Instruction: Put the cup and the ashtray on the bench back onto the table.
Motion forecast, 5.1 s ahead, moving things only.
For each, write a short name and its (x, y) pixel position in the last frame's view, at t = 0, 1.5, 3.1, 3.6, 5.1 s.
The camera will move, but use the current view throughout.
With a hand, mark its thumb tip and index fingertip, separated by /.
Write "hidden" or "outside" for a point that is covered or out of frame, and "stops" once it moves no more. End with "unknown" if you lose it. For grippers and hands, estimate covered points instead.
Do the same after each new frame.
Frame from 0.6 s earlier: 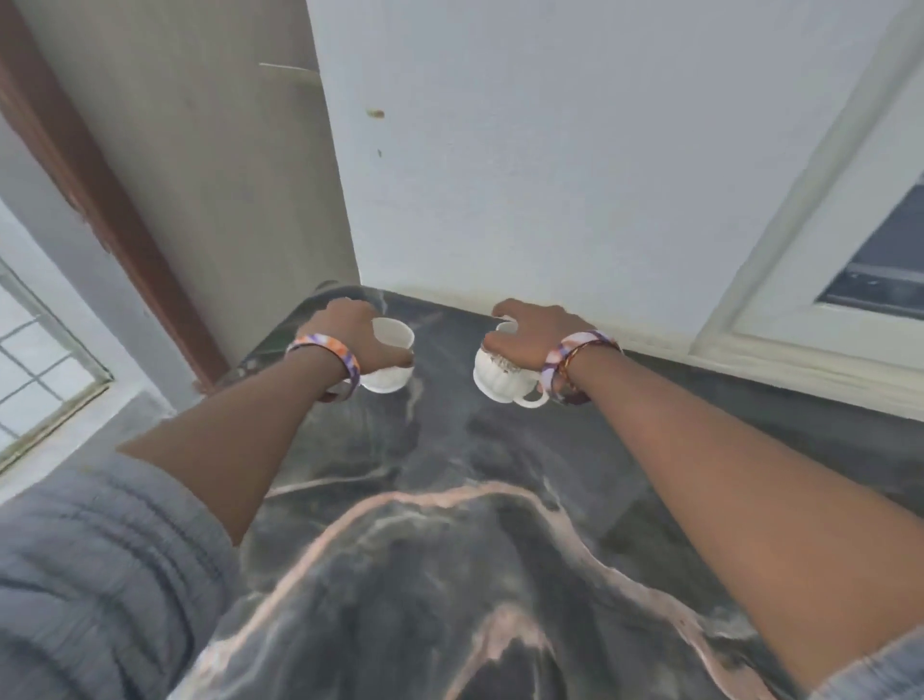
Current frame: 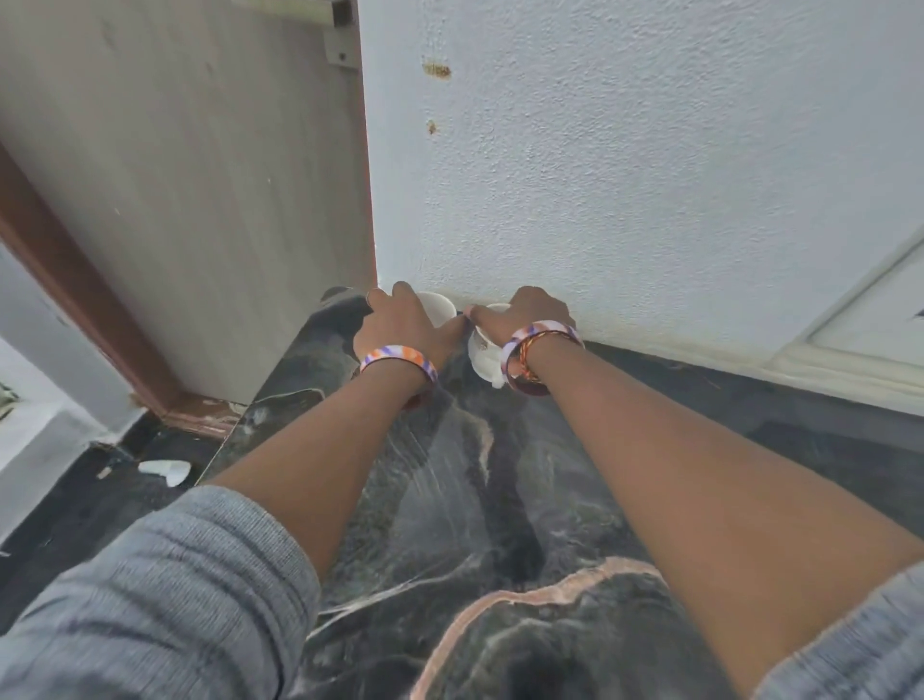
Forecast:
white patterned cup with handle: (491, 349) hidden hidden hidden (672, 393)
left hand: (471, 310)/(404, 298) outside outside outside outside
right hand: (468, 304)/(502, 318) outside outside outside outside

